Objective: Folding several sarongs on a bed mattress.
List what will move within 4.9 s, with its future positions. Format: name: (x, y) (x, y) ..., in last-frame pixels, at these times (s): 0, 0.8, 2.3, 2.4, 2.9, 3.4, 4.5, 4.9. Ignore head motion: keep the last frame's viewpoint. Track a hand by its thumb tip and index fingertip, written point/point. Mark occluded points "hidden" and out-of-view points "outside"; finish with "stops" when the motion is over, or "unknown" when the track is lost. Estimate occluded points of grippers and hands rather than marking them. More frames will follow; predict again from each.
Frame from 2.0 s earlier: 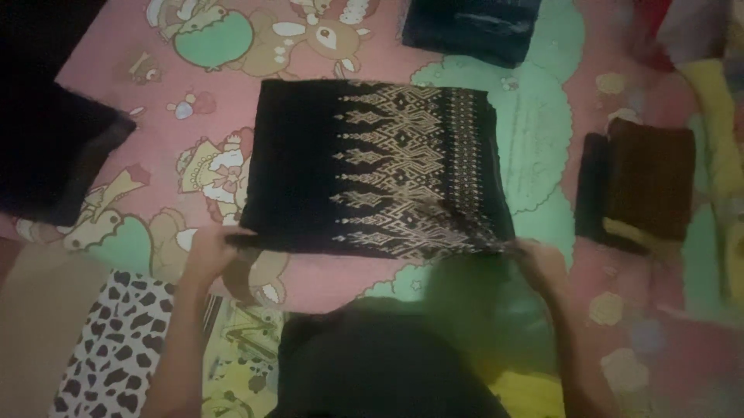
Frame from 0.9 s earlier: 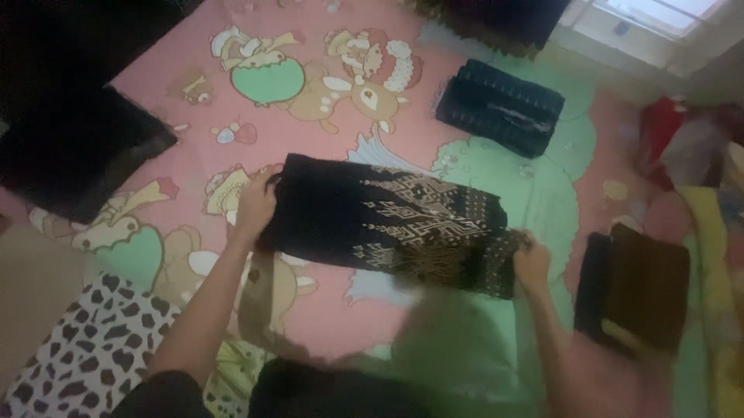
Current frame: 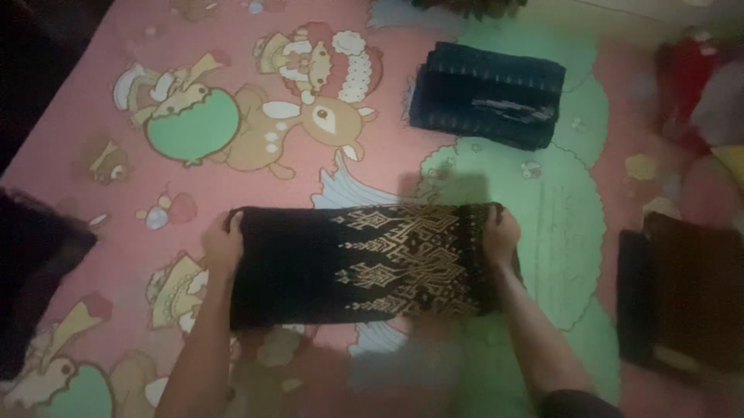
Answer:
black sarong with gold pattern: (367, 264) (372, 253) (378, 279) (379, 276) (363, 265) (361, 278) (381, 264) (368, 258)
left hand: (238, 213)/(236, 213) (235, 268)/(234, 267) (292, 301)/(280, 272) (289, 296)/(275, 267) (267, 294)/(262, 263) (257, 306)/(251, 278) (252, 261)/(225, 257) (232, 266)/(208, 267)
right hand: (492, 207)/(490, 209) (482, 227)/(501, 229) (425, 277)/(438, 250) (461, 269)/(480, 244) (491, 258)/(512, 236) (329, 276)/(329, 246) (482, 332)/(512, 316) (477, 356)/(497, 336)

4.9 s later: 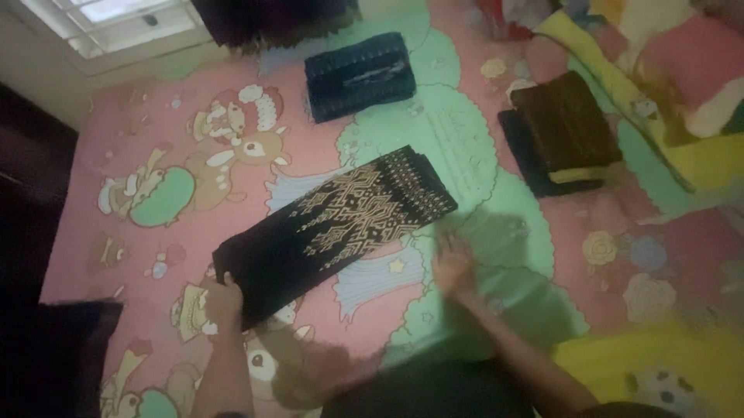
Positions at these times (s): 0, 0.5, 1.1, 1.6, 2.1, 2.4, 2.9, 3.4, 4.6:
black sarong with gold pattern: (335, 230) (344, 230) (341, 261) (343, 260) (340, 265) (342, 267) (354, 265) (393, 258) (404, 248)
left hand: (227, 271)/(211, 282) (250, 289)/(233, 295) (274, 301)/(255, 294) (271, 292)/(244, 282) (262, 289)/(223, 293) (245, 297)/(218, 309) (251, 301)/(221, 299) (291, 298)/(286, 298) (295, 280)/(285, 279)
right hand: (435, 256)/(443, 233) (378, 243)/(374, 225) (359, 289)/(351, 266) (372, 224)/(369, 204) (420, 207)/(441, 197) (424, 205)/(453, 199) (447, 202)/(455, 199) (474, 200)/(483, 174) (372, 288)/(367, 261)

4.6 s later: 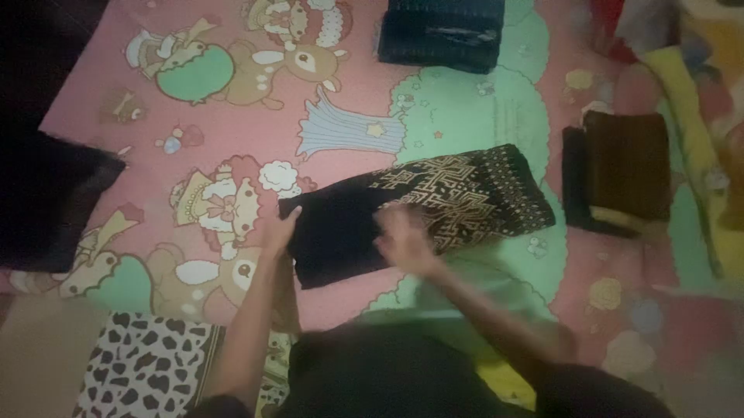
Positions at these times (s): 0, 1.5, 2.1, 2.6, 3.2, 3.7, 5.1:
black sarong with gold pattern: (416, 212) (412, 210) (420, 215) (401, 216) outside (415, 150) (409, 206)
left hand: (299, 207)/(288, 204) (298, 216)/(289, 208) (325, 227)/(312, 215) (296, 243)/(293, 235) outside (276, 210)/(290, 199) (282, 263)/(274, 260)
right hand: (378, 240)/(381, 212) (301, 292)/(296, 280) (401, 200)/(379, 168) (486, 189)/(476, 179) outside (521, 229)/(514, 209) (527, 269)/(537, 255)

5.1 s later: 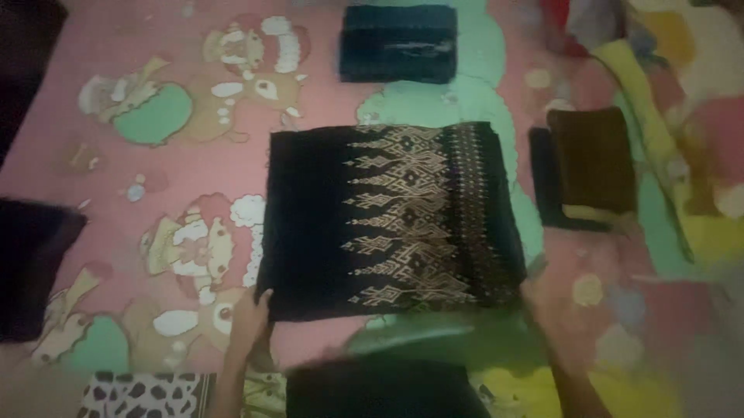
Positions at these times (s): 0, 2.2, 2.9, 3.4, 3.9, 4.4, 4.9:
black sarong with gold pattern: (392, 221) (446, 226) (455, 212) (454, 218) (441, 227) (434, 263) (437, 76)
right hand: (512, 272)/(520, 257) (470, 139)/(471, 123) (477, 193)/(490, 172) (507, 254)/(537, 245) (488, 296)/(502, 297) (483, 190)/(484, 194) (515, 18)/outside

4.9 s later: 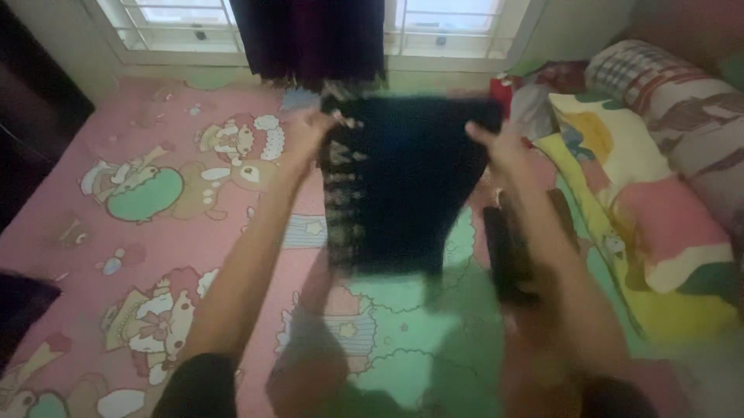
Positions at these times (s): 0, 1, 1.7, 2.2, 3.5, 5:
black sarong with gold pattern: (401, 180) (383, 285) (387, 309) (385, 285) (380, 280) (385, 307)
left hand: (342, 126)/(338, 123) (319, 381)/(330, 367) (317, 416)/(330, 397) (329, 317)/(330, 314) (349, 317)/(345, 291) (334, 335)/(332, 325)
right hand: (467, 136)/(496, 121) (433, 377)/(427, 362) (447, 417)/(433, 402) (446, 319)/(443, 312) (384, 315)/(390, 289) (455, 350)/(456, 341)

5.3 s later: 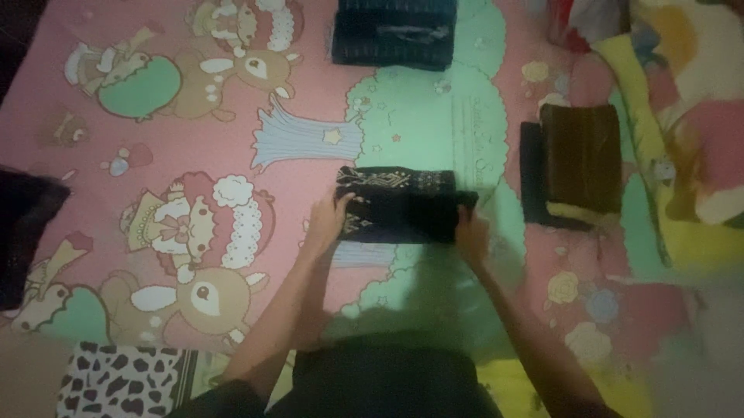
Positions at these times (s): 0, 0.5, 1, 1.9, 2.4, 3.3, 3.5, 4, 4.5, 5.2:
black sarong with gold pattern: (401, 209) (397, 209) (400, 208) (395, 208) (396, 214) outside outside outside outside outside
left hand: (350, 194)/(344, 189) (346, 185)/(337, 181) (390, 198)/(386, 176) (352, 193)/(325, 184) (351, 196)/(339, 196) outside outside outside (382, 112)/(362, 90) (376, 239)/(373, 212)
right hand: (460, 211)/(467, 211) (451, 193)/(457, 189) (390, 201)/(391, 180) (433, 198)/(460, 192) (434, 205)/(450, 210) outside outside/(463, 13) (460, 23)/(461, 21) (412, 114)/(431, 92) (534, 187)/(553, 177)

